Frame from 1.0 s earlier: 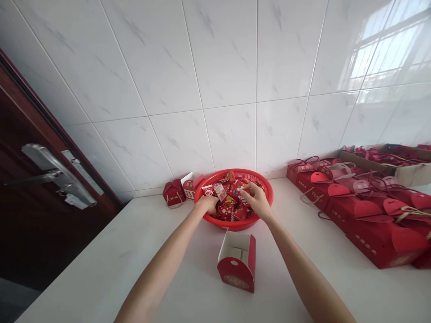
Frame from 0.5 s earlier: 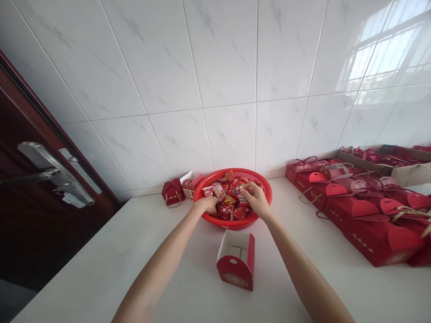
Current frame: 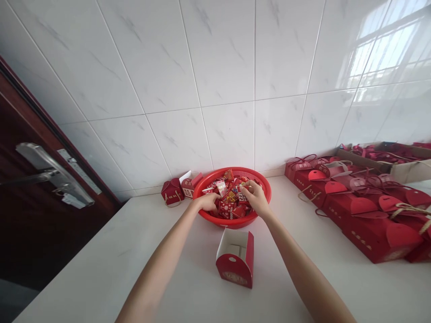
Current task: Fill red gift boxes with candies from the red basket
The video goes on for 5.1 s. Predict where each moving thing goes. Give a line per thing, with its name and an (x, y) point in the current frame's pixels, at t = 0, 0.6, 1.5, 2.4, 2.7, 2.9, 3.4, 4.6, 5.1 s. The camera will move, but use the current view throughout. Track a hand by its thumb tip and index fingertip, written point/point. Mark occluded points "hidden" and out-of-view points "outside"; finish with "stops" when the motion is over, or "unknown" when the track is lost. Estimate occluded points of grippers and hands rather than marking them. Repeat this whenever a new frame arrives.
left hand: (216, 214)/(222, 206) (224, 197)/(220, 185) (218, 187)/(219, 181) (232, 185)/(233, 181) (239, 184)/(238, 183) (239, 185)/(238, 185) (232, 182)/(232, 182) (237, 191)/(237, 190) (246, 195)/(239, 192)
right hand: (239, 186)/(244, 191) (239, 186)/(242, 189) (239, 186)/(242, 190) (240, 183)/(242, 187) (238, 184)/(242, 189) (238, 185)/(242, 189) (237, 187)/(241, 191) (244, 178)/(248, 184) (243, 179)/(246, 184)

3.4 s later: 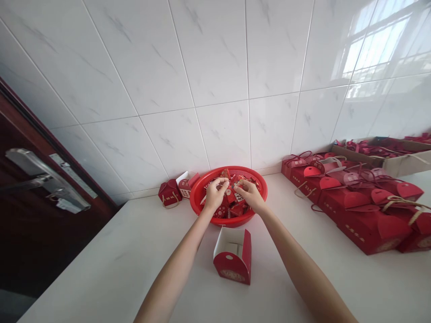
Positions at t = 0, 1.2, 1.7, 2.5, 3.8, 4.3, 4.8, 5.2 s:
left hand: (229, 181)/(229, 181) (234, 190)/(234, 189) (242, 193)/(236, 191) (240, 191)/(229, 189) (222, 206)/(222, 199) (213, 189)/(213, 186) (209, 188)/(210, 182) (219, 191)/(221, 185)
right hand: (233, 186)/(238, 190) (240, 177)/(244, 183) (239, 178)/(243, 183) (237, 180)/(236, 183) stops

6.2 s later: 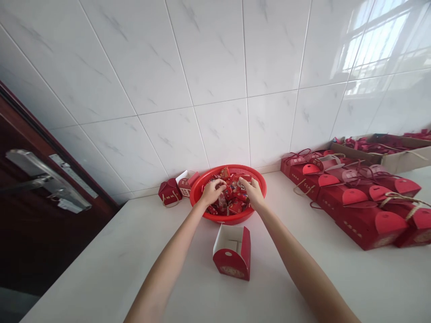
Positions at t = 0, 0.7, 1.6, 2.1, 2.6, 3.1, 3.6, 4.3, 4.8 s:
left hand: (226, 187)/(227, 188) (224, 183)/(222, 179) (227, 188)/(226, 180) (230, 192)/(228, 181) (225, 192)/(228, 190) (232, 201)/(234, 205) (233, 210)/(233, 207) (217, 184)/(218, 181) (230, 209)/(236, 197)
right hand: (237, 176)/(238, 180) (232, 181)/(233, 184) (229, 184)/(232, 185) (230, 184)/(232, 187) (240, 174)/(242, 179) stops

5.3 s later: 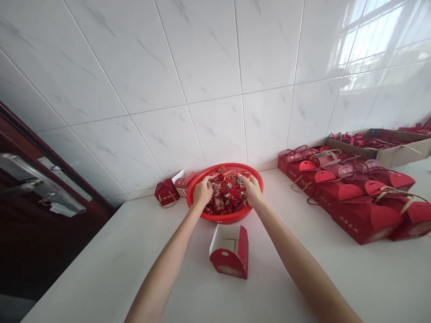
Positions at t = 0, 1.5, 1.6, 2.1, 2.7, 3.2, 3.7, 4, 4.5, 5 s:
handful of red wrapped candies: (240, 184) (240, 184) (239, 185) (239, 184) (240, 185) (240, 184) (238, 186) (236, 192) (244, 203) (231, 222)
left hand: (208, 184)/(214, 179) (223, 214)/(229, 205) (222, 215)/(228, 204) (220, 211)/(228, 209) (222, 188)/(224, 184) (217, 180)/(219, 176) (218, 190)/(214, 183) (219, 196)/(214, 189) (219, 225)/(219, 234) (224, 251)/(223, 238)
right hand: (236, 173)/(241, 179) (236, 173)/(239, 178) (236, 174)/(239, 178) (235, 174)/(239, 178) (234, 174)/(238, 179) (235, 174)/(238, 178) (229, 179)/(231, 181) (225, 191)/(226, 189) (237, 204)/(235, 199) (233, 223)/(232, 225)

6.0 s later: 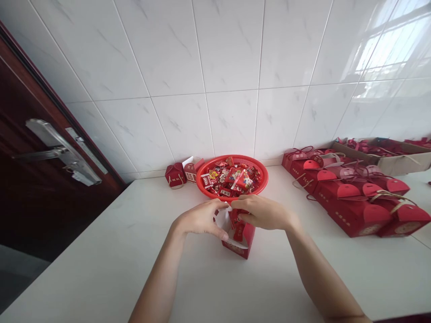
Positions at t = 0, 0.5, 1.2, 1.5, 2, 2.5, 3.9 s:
handful of red wrapped candies: (238, 222) (233, 223) (231, 221) (232, 224) (231, 232) (231, 232) hidden
left hand: (229, 241)/(236, 211) (225, 238)/(233, 209) (225, 238)/(228, 214) (224, 238)/(229, 213) (224, 238)/(232, 206) unknown
right hand: (241, 215)/(234, 220) (232, 215)/(224, 222) (223, 208)/(222, 205) (227, 213)/(222, 214) (237, 209)/(229, 208) (243, 225)/(233, 217) (231, 240)/(231, 216)

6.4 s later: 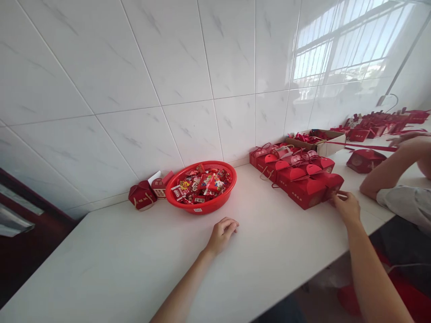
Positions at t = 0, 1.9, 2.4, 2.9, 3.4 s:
red gift box with round gold emblem: (333, 185) (321, 188) stops
red gift box with cream rope handle: (142, 195) (134, 209) (200, 227) (211, 228) (210, 231)
left hand: (237, 223)/(239, 230) (116, 192)/(116, 194) (197, 204)/(200, 202) (209, 212)/(208, 207) (205, 218)/(207, 211)
right hand: (330, 194)/(334, 192) (244, 244)/(245, 251) (205, 230)/(206, 230) (208, 247)/(218, 256) (210, 250)/(220, 244)

